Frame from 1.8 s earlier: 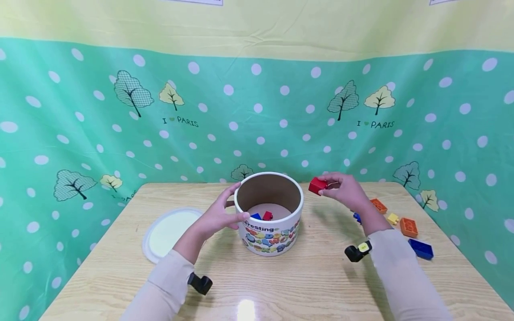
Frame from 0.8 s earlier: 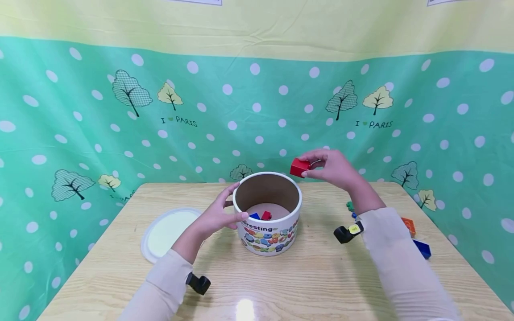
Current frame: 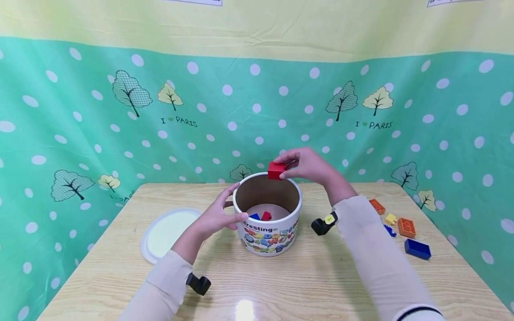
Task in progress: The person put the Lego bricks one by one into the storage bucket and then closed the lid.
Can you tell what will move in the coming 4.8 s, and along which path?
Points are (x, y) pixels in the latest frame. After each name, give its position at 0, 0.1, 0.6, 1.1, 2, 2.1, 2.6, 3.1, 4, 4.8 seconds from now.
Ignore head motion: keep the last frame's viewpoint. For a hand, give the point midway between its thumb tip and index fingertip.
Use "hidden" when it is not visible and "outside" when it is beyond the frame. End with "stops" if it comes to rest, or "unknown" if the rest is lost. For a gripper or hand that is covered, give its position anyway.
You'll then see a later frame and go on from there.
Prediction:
red Lego brick: (276, 170) (274, 170) (266, 174) (264, 208) stops
right hand: (274, 170) (271, 171) (263, 174) (261, 172) (288, 177) (291, 178) (310, 188) (328, 197) (366, 210) (395, 218)

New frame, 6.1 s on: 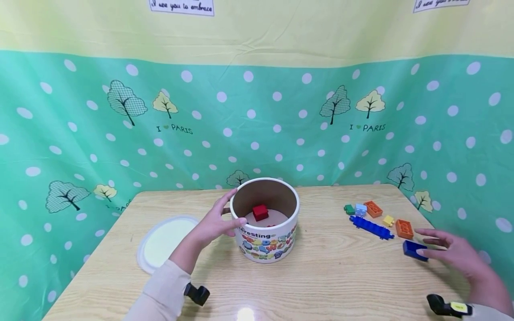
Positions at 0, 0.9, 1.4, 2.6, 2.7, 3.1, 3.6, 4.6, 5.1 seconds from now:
dark blue Lego brick: (415, 251) (406, 245) (376, 228) (316, 183) (313, 182) (296, 176) (281, 174) (254, 184) (262, 222)
right hand: (416, 241) (408, 246) (380, 228) (315, 184) (313, 183) (297, 176) (280, 173) (254, 182) (257, 180)

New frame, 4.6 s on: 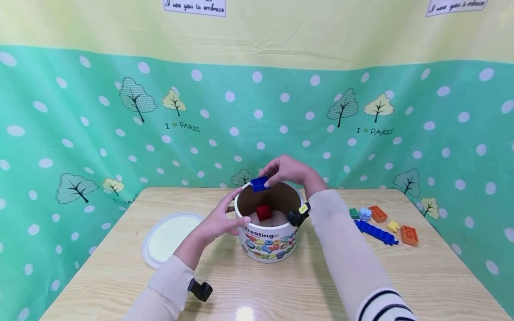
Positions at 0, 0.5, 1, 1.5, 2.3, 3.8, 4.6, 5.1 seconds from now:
dark blue Lego brick: (259, 184) (266, 222) stops
right hand: (259, 182) (262, 180) (278, 181) (306, 187) (358, 207) (386, 235) (377, 237) (375, 242)

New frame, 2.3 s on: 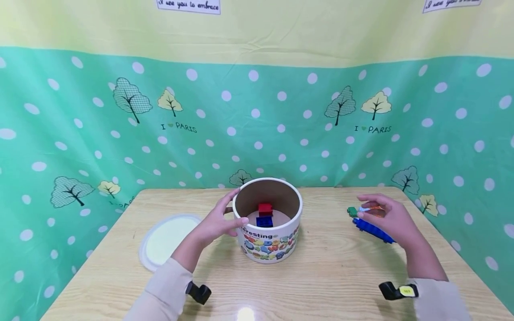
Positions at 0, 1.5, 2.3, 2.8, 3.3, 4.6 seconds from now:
long blue Lego base: (373, 230) (374, 229) (365, 232) (367, 234) (364, 230) (342, 214)
right hand: (357, 206) (385, 233) (377, 236) (374, 241) (371, 240) (350, 221)

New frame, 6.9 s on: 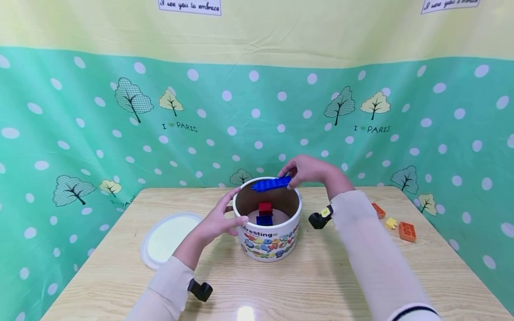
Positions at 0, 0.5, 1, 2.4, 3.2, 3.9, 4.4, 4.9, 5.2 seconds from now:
long blue Lego base: (272, 184) (266, 194) (280, 218) stops
right hand: (281, 184) (267, 190) (267, 187) (333, 192) (375, 200) (407, 209) (413, 220) (410, 231) (409, 234)

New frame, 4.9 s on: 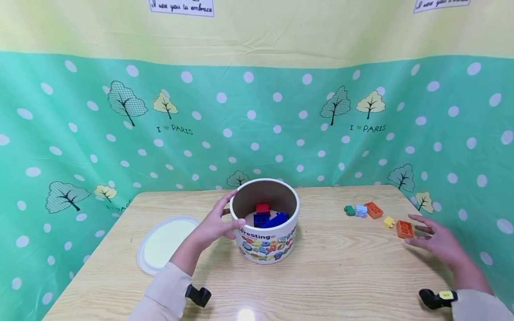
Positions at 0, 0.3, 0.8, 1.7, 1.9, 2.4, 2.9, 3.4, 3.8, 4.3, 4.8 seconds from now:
orange Lego brick: (405, 229) (406, 230) (403, 231) (378, 224) (369, 222) (345, 206) (323, 191) (304, 186) (292, 184) (279, 177) (267, 178)
right hand: (408, 229) (407, 232) (404, 234) (378, 227) (370, 223) (345, 208) (321, 193) (303, 188) (291, 186) (279, 180) (266, 180)

